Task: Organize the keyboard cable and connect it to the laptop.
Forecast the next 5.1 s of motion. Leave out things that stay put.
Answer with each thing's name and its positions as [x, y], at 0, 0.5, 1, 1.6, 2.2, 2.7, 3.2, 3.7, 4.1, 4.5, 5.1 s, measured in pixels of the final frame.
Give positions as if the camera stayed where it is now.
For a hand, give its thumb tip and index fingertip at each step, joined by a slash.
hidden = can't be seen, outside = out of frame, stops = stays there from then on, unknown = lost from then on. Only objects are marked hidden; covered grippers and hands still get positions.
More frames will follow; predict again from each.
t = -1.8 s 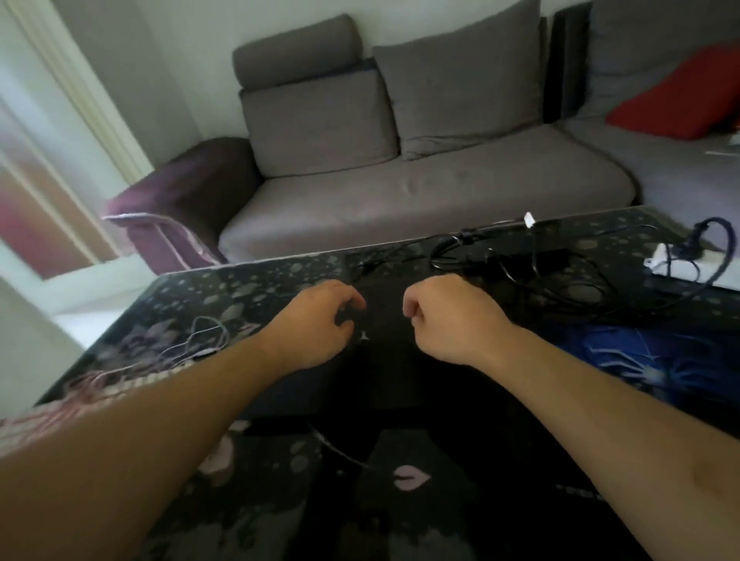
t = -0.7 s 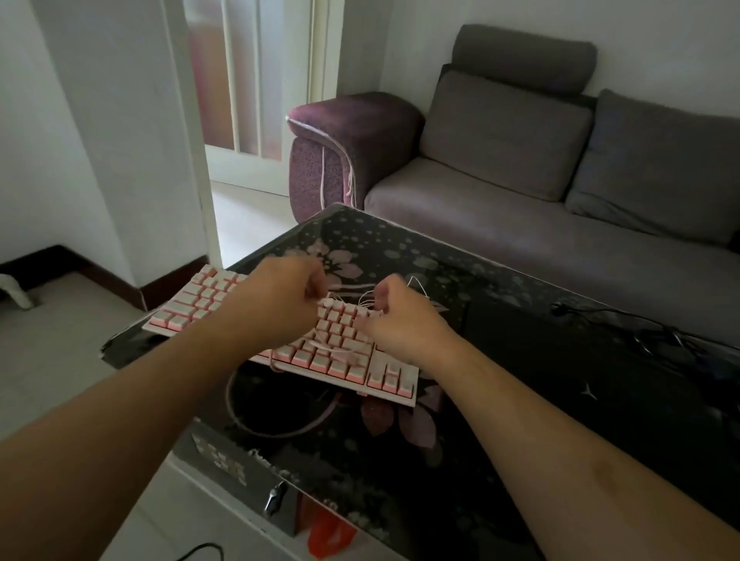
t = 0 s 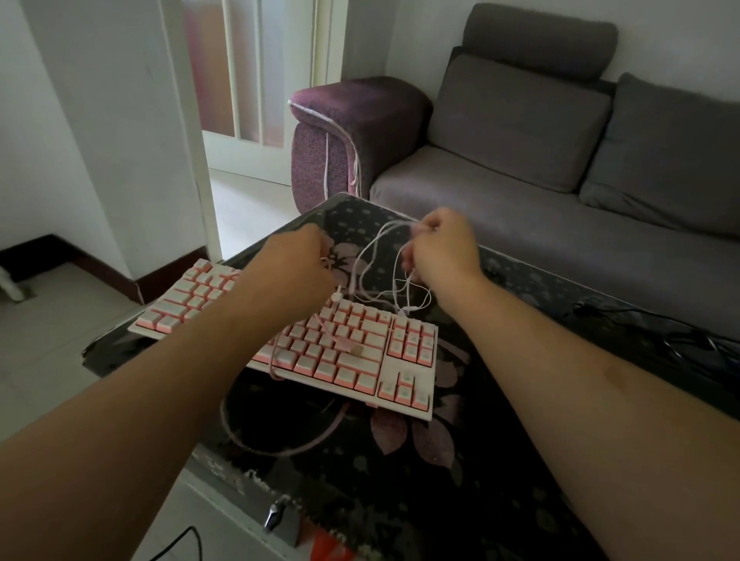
white and pink keyboard: [291, 335] [291, 335] [290, 336] [578, 537] outside outside [548, 543] [519, 524] [548, 538] stops
pink keyboard cable: [324, 324] [314, 341] [303, 326] [538, 492] outside [655, 492] [481, 370] [466, 338] [414, 396] [307, 352] [288, 373]
left hand: [326, 261]/[327, 246] [317, 288]/[334, 280] [317, 266]/[356, 261] [591, 394]/[555, 392] outside outside [551, 242]/[586, 245] [548, 182]/[556, 186] [517, 223]/[521, 215] [456, 340]/[470, 325] [441, 358]/[448, 357]
right hand: [417, 224]/[415, 223] [325, 362]/[358, 292] [333, 417]/[341, 281] outside unknown

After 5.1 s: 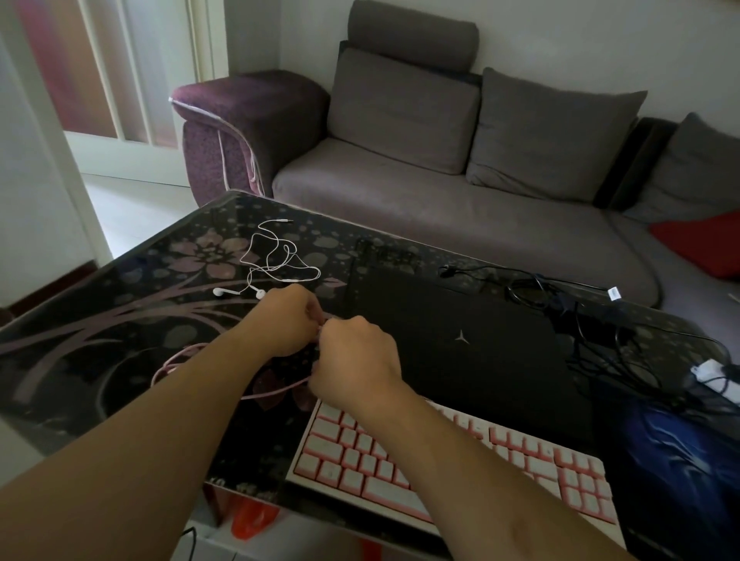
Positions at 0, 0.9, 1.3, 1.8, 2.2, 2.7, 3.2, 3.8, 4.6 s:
pink keyboard cable: [179, 364] [242, 316] [245, 314] [252, 312] [254, 313] [254, 313] [265, 311] [256, 306] [255, 300]
left hand: [314, 324]/[322, 323] [351, 285]/[345, 282] [338, 280]/[334, 279] [342, 281]/[343, 279] [338, 279]/[337, 272] [349, 287]/[351, 284] [350, 290]/[358, 283] [340, 304]/[354, 276] [325, 374]/[332, 377]
right hand: [315, 367]/[320, 354] [388, 301]/[379, 292] [389, 304]/[381, 302] [386, 305]/[379, 302] [385, 306]/[379, 303] [384, 306]/[379, 302] [383, 306]/[378, 301] [376, 303]/[374, 301] [434, 387]/[415, 385]

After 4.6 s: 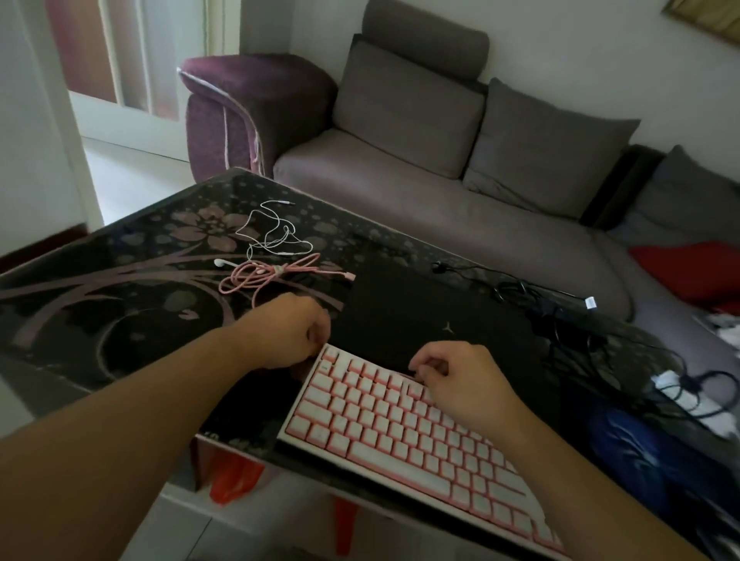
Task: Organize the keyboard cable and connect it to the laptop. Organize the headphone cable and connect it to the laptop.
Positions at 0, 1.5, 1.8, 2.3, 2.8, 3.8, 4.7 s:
white wired earphones: [272, 235] [272, 235] [272, 235] [291, 223] [409, 226] [463, 339] [456, 319]
left hand: [319, 348]/[326, 351] [334, 312]/[332, 330] [307, 273]/[306, 282] [288, 220]/[293, 229] [427, 191]/[428, 201] [442, 264]/[452, 280] [462, 337]/[467, 366]
right hand: [421, 368]/[404, 364] [390, 382]/[390, 387] [378, 316]/[370, 321] [343, 280]/[333, 281] [405, 220]/[406, 201] [555, 346]/[553, 362] [481, 360]/[497, 266]

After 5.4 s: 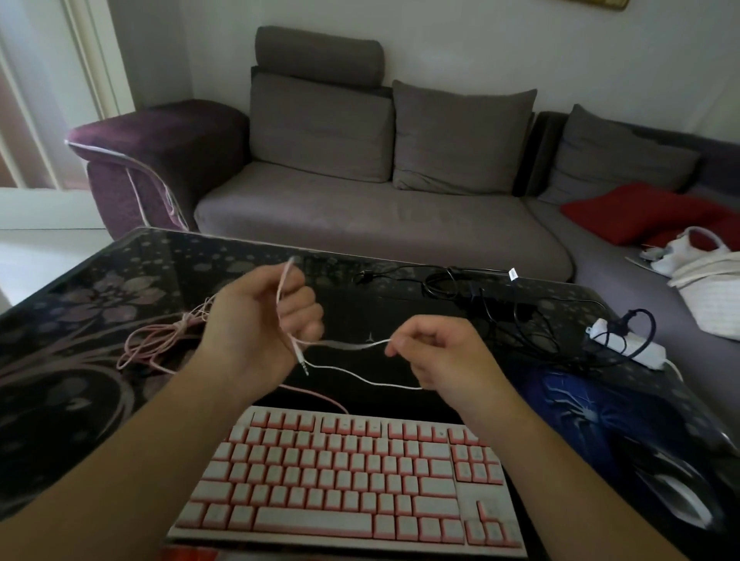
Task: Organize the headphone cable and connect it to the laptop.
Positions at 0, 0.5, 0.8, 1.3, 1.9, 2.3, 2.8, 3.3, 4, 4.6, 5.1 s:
white wired earphones: [341, 347] [379, 335] [355, 312] [354, 330] [362, 322] [369, 303] [341, 307] [339, 309] [406, 334] [447, 335] [456, 336]
left hand: [293, 268]/[284, 287] [369, 322]/[381, 343] [298, 258]/[287, 295] [340, 309]/[348, 304] [303, 253]/[286, 286] [266, 252]/[254, 271] [270, 244]/[242, 280] [281, 257]/[263, 290] [321, 282]/[333, 287] [329, 308]/[333, 321] [293, 311]/[305, 323]
right hand: [398, 340]/[387, 350] [401, 340]/[396, 331] [417, 309]/[413, 320] [411, 303]/[402, 329] [399, 332]/[395, 343] [426, 305]/[421, 320] [386, 337]/[379, 367] [397, 279]/[375, 291] [482, 350]/[500, 354] [341, 325]/[324, 336] [362, 323]/[347, 354]

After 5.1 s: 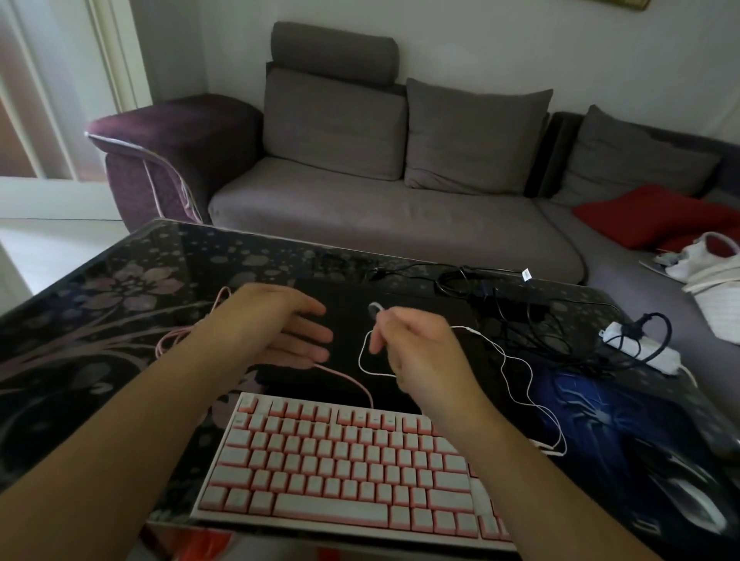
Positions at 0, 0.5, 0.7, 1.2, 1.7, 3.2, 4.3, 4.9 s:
white wired earphones: [476, 332] [459, 328] [452, 328] [426, 324] [416, 322] [367, 322] [372, 323] [378, 320]
left hand: [314, 303]/[324, 316] [312, 304]/[304, 280] [293, 291]/[307, 296] [283, 307]/[295, 302] [252, 306]/[258, 306] [263, 309]/[270, 305] [267, 306]/[273, 298] [275, 307]/[275, 298]
right hand: [382, 316]/[368, 347] [319, 368]/[307, 393] [296, 382]/[285, 410] [287, 330]/[287, 309] [299, 320]/[284, 303] [298, 322]/[282, 293] [293, 324]/[280, 296] [290, 321]/[284, 292]

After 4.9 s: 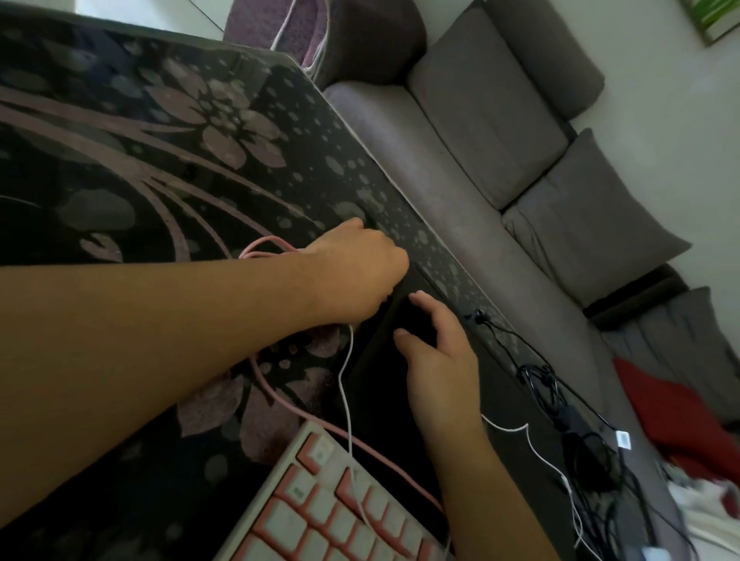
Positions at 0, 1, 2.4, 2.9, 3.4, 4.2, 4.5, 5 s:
pink keyboard cable: [266, 246] [266, 246] [266, 246] [266, 246] [266, 246] [314, 257] [327, 266] [342, 269]
white wired earphones: [524, 429] outside outside outside outside stops
left hand: [387, 292]/[392, 279] [539, 482]/[520, 493] outside/[476, 518] [456, 545]/[463, 527] [444, 470]/[454, 482] [378, 423]/[340, 443] [353, 435]/[338, 447] [332, 392]/[349, 402]
right hand: [400, 329]/[414, 285] [544, 519]/[545, 536] outside outside outside/[550, 534] [469, 541]/[476, 510] [458, 543]/[457, 545] [445, 528]/[458, 508]

